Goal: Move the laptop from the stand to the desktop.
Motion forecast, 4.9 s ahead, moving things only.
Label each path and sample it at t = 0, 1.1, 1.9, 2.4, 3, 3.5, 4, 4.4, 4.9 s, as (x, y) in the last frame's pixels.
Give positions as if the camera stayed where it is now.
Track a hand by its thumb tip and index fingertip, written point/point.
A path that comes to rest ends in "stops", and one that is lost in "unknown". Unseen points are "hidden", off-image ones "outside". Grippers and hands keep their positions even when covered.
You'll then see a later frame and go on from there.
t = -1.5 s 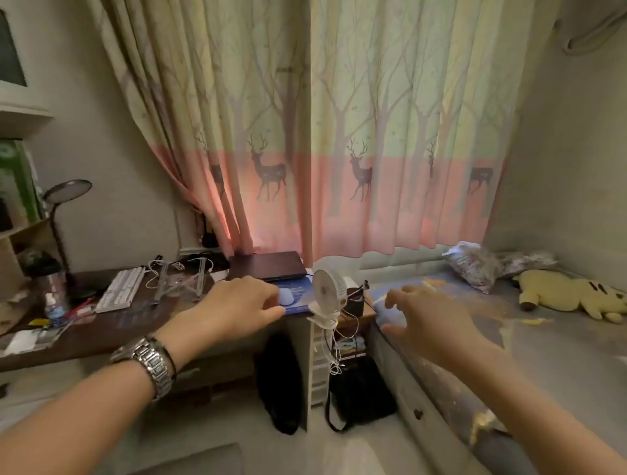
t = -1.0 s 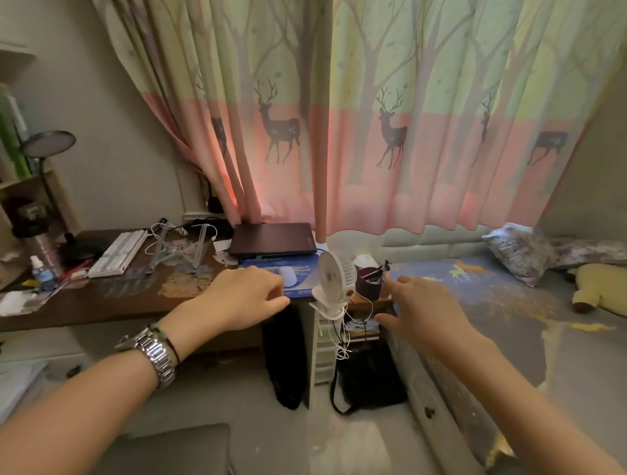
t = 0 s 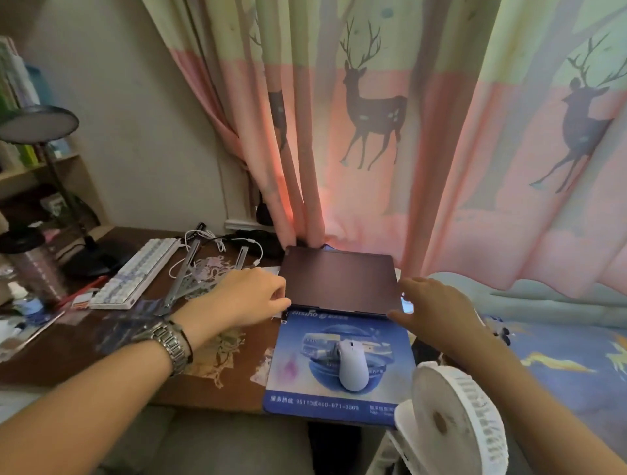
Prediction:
dark gray Lenovo laptop: (339, 280) (339, 280) (337, 283) (340, 282) (314, 274) (245, 264) (228, 270) (224, 282) (225, 288)
left hand: (292, 295)/(281, 297) (301, 284)/(289, 257) (306, 284)/(296, 251) (307, 283)/(297, 247) (273, 272)/(266, 231) (188, 260)/(196, 218) (173, 269)/(179, 225) (169, 282)/(172, 235) (168, 284)/(172, 237)
right hand: (385, 306)/(396, 291) (355, 282)/(373, 262) (365, 285)/(380, 260) (366, 282)/(382, 256) (342, 274)/(358, 240) (258, 263)/(290, 230) (230, 268)/(269, 234) (224, 278)/(262, 242) (222, 281)/(261, 245)

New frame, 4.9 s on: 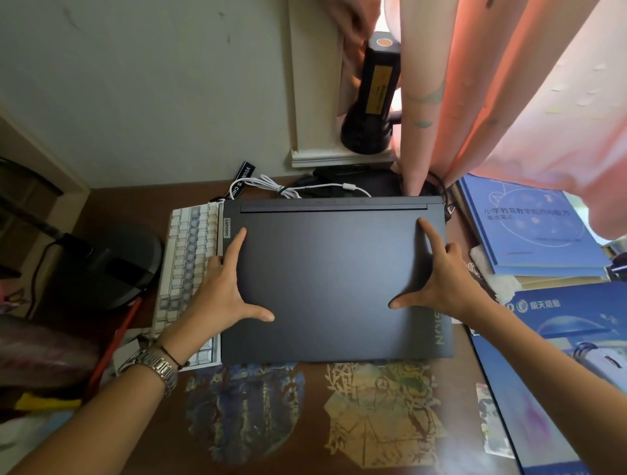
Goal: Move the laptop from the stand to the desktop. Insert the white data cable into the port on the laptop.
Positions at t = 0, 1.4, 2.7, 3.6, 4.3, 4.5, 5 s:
white USB cable: (318, 186) (318, 186) (348, 171) (341, 156) (336, 158) stops
left hand: (277, 319)/(243, 226) (310, 159)/(311, 153) (348, 176)/(349, 172) (343, 162)/(341, 158) (348, 215)/(348, 191) stops
right hand: (388, 307)/(420, 216) (395, 175)/(397, 164) (381, 192)/(379, 178) (364, 178)/(364, 175) (360, 180)/(356, 180) (360, 180)/(355, 182) (355, 183)/(352, 184)

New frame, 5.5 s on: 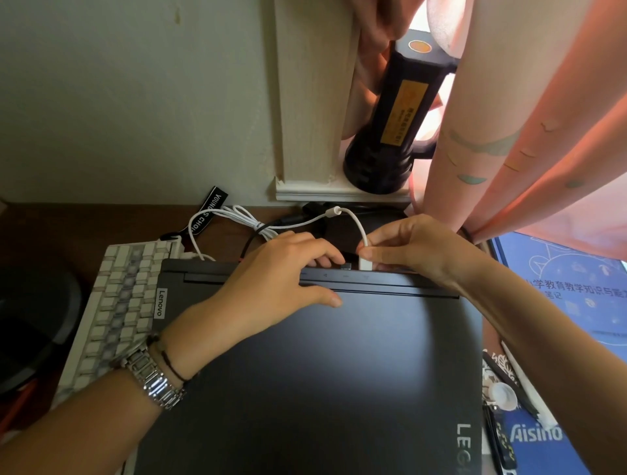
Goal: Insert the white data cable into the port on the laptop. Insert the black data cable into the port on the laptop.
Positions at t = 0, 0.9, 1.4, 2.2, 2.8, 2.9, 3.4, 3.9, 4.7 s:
white USB cable: (331, 213) (261, 242) stops
black cable with red tie: (254, 235) (254, 235) (247, 243) (255, 182) (271, 195) (278, 196) (283, 203) (273, 207) (276, 210)
left hand: (343, 299)/(347, 258) (239, 252)/(240, 239) (248, 267)/(246, 256) (260, 182)/(266, 176) (273, 201)/(280, 183) (268, 215)/(275, 195) (266, 294)/(273, 260) stops
right hand: (358, 254)/(353, 250) (317, 231)/(312, 213) (304, 229)/(299, 213) (260, 232)/(265, 223) (267, 242)/(268, 226) (276, 236)/(280, 225) (277, 243)/(283, 233) (272, 249)/(277, 241) (274, 255)/(278, 248)

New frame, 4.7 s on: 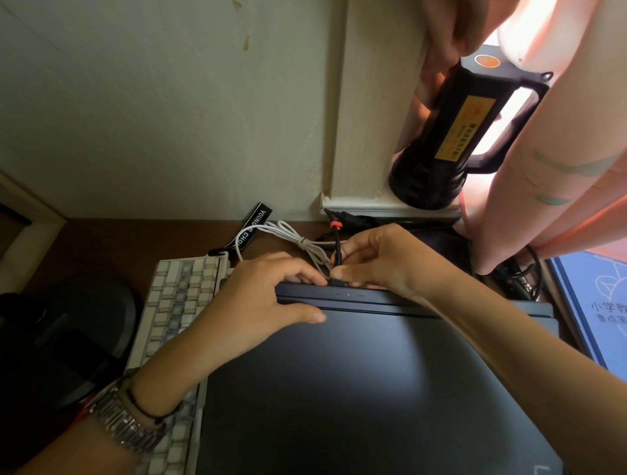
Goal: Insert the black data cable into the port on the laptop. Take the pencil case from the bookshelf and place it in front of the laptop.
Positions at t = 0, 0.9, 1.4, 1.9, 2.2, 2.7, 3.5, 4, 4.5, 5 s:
left hand: (326, 315)/(329, 282) (132, 278)/(155, 168) unknown
right hand: (329, 275)/(331, 267) (577, 169)/(579, 104) unknown

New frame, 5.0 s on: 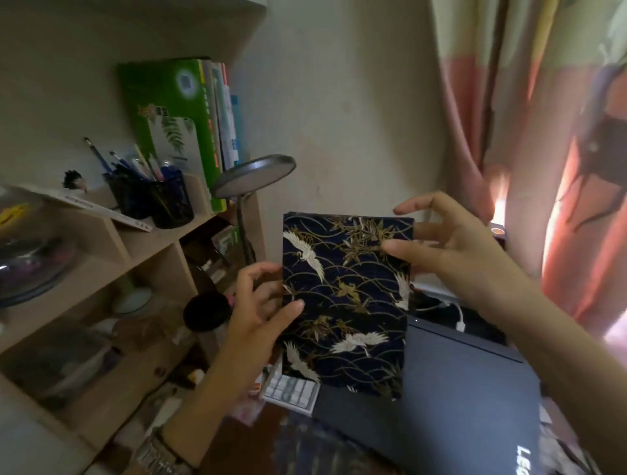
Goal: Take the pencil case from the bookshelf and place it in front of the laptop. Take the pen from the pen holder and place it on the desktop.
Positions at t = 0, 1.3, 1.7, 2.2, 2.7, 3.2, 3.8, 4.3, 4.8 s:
dark crane-patterned pencil case: (347, 302) outside outside outside outside stops
left hand: (300, 307)/(286, 271) outside outside outside (328, 354)/(330, 318) (197, 220)/(194, 182) (79, 174)/(81, 146) (121, 198)/(127, 180) (125, 197)/(127, 180)
right hand: (385, 248)/(391, 213) outside outside outside (444, 355)/(446, 317) (306, 193)/(311, 151) (125, 152)/(130, 124) (154, 167)/(156, 150) (155, 166)/(153, 154)

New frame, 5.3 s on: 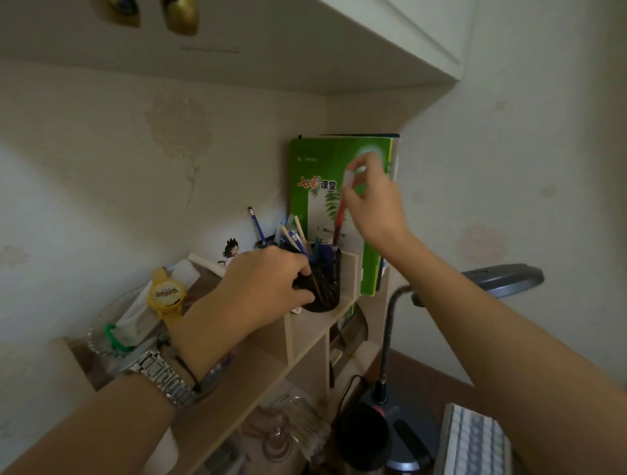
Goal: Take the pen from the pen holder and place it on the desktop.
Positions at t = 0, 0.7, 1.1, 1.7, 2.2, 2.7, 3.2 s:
red pen: (341, 211) outside outside outside outside outside outside
left hand: (319, 287)/(315, 262) (565, 430)/(553, 377) outside outside outside outside outside
right hand: (347, 183)/(348, 169) outside outside outside outside outside outside

